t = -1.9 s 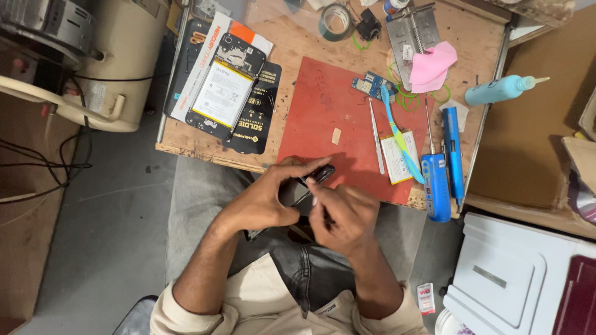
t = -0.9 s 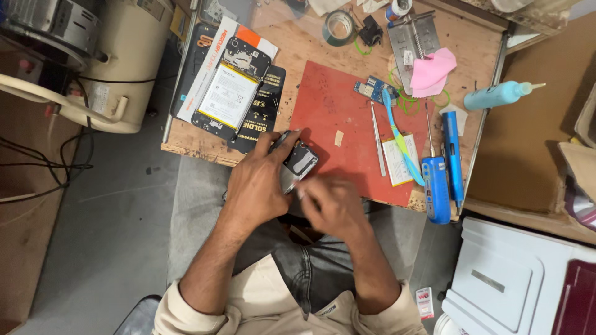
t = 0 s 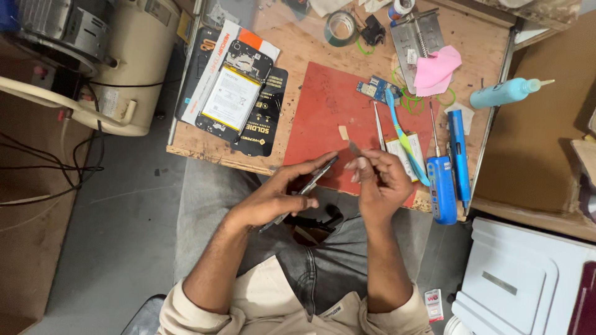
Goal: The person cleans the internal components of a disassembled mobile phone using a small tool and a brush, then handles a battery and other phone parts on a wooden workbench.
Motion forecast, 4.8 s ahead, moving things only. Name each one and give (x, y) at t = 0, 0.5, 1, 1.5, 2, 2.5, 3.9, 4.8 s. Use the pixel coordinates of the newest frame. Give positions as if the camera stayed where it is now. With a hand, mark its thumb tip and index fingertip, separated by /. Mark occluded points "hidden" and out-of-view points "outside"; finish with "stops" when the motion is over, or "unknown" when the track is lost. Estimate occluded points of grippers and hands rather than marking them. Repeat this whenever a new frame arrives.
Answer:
grey and black phone frame: (300, 193) (299, 192) (300, 193) (302, 194) (302, 194) (302, 193) (328, 204) (298, 174)
small metal razor blade: (356, 150) (323, 173) (305, 183) (302, 187) (329, 167) (344, 161) (369, 159) hidden
left hand: (310, 208)/(332, 156) (301, 202)/(329, 167) (303, 205)/(332, 164) (302, 206)/(334, 161) (301, 206)/(333, 166) (302, 205)/(331, 156) (336, 252)/(345, 167) (244, 129)/(249, 156)
right hand: (361, 158)/(365, 151) (330, 181)/(329, 174) (318, 192)/(315, 190) (320, 196)/(313, 194) (342, 175)/(338, 172) (353, 167)/(355, 161) (377, 158)/(379, 158) (313, 185)/(320, 173)

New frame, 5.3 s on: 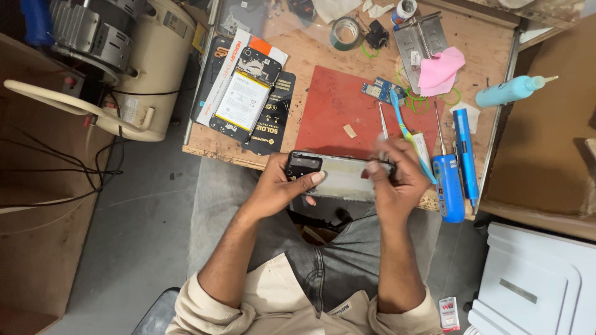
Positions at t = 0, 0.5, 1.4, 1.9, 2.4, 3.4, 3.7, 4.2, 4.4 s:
grey and black phone frame: (340, 177) (342, 161) (344, 162) (343, 157) (341, 157) (339, 163) (358, 251) (320, 175) (320, 173)
small metal razor blade: hidden (389, 148) (376, 148) (325, 171) (338, 156) hidden hidden (377, 148) (367, 147)
left hand: (322, 175)/(323, 172) (327, 169)/(324, 175) (307, 183)/(339, 156) (316, 176)/(333, 153) (319, 177)/(330, 157) (323, 181)/(331, 160) (326, 263)/(324, 227) (307, 163)/(304, 154) (305, 165)/(303, 154)
right hand: (370, 161)/(379, 144) (387, 159)/(392, 154) (377, 152)/(377, 150) (330, 186)/(334, 177) (342, 170)/(345, 155) (389, 147)/(394, 134) (404, 141)/(400, 139) (383, 146)/(386, 144) (369, 148)/(372, 143)

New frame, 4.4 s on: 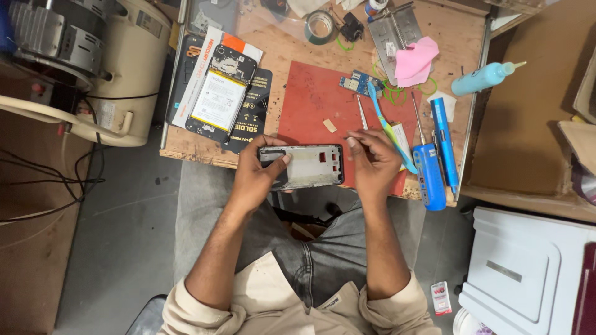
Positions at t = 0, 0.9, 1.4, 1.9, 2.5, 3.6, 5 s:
grey and black phone frame: (303, 167) (302, 165) (302, 165) (307, 166) (318, 167) (325, 164) (326, 162)
small metal razor blade: (348, 138) (341, 140) (341, 140) (341, 141) (322, 149) (309, 159) (300, 167)
left hand: (287, 159)/(285, 149) (287, 153)/(283, 143) (283, 155)/(283, 140) (297, 166)/(303, 147) (314, 179)/(318, 148) stops
right hand: (351, 139)/(353, 133) (346, 139)/(348, 138) (346, 140)/(348, 138) (345, 139)/(348, 138) (326, 151)/(331, 149) (316, 159)/(320, 155) (304, 166)/(308, 161)

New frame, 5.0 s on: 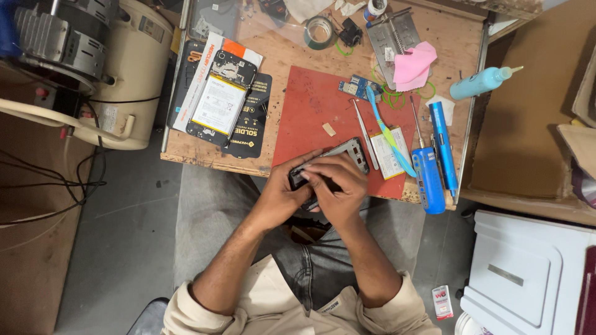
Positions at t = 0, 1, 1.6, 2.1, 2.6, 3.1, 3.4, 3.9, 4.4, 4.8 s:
right hand: (306, 171)/(310, 166) (306, 172)/(310, 167) (309, 174)/(311, 169) (309, 172)/(312, 167) (306, 176)/(310, 172) (306, 177)/(311, 174) (305, 179)/(310, 176) (305, 181)/(311, 179) (305, 180)/(311, 179) (309, 177)/(315, 175)

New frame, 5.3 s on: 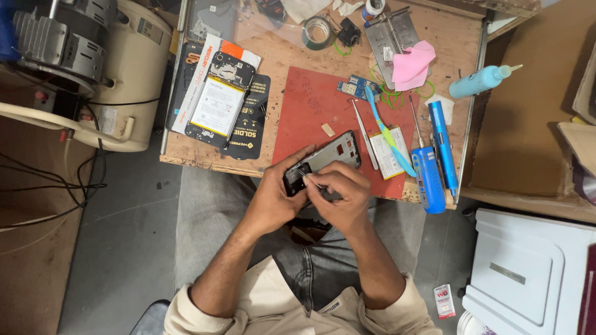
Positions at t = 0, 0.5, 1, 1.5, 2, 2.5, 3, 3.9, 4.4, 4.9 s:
grey and black phone frame: (322, 163) (322, 164) (321, 163) (321, 163) (320, 163) (319, 162) (323, 165) (322, 167) (314, 164) (347, 220)
small metal razor blade: (304, 175) (301, 178) (298, 181) (305, 176) (314, 171) (317, 168) (319, 170) (343, 170) (358, 175) (399, 156)
left hand: (308, 190)/(314, 146) (307, 193)/(315, 149) (309, 190)/(315, 147) (309, 192)/(314, 146) (312, 191)/(314, 147) (312, 191)/(315, 146) (312, 191)/(316, 147) (314, 193)/(317, 148) (308, 167)/(307, 148) (296, 235)/(290, 209)
right hand: (307, 179)/(313, 176) (306, 180)/(312, 178) (305, 182)/(311, 181) (309, 180)/(316, 178) (315, 174)/(320, 174) (317, 168)/(322, 168) (309, 173)/(311, 158) (327, 160)/(326, 158) (339, 163)/(342, 161) (412, 148)/(413, 136)

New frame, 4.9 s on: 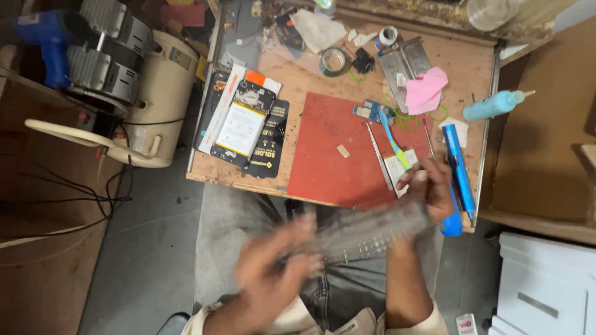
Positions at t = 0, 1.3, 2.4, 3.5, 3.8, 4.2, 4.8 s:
grey and black phone frame: (359, 236) (313, 162) (317, 165) (297, 160) (330, 177) stops
small metal razor blade: (410, 177) (345, 179) (345, 179) (352, 180) (352, 167) (326, 173) (329, 171)
blue and green toothbrush: (396, 149) (317, 194) (374, 162) (402, 154) stops
left hand: (309, 249)/(304, 223) (300, 184)/(293, 149) (297, 190)/(299, 152) (285, 170)/(278, 144) (322, 186)/(323, 161) stops
right hand: (422, 169)/(424, 158) (331, 198)/(313, 175) (386, 173)/(370, 151) (350, 179)/(356, 176) (353, 170)/(354, 161) (332, 177)/(328, 169) (337, 175)/(331, 169)

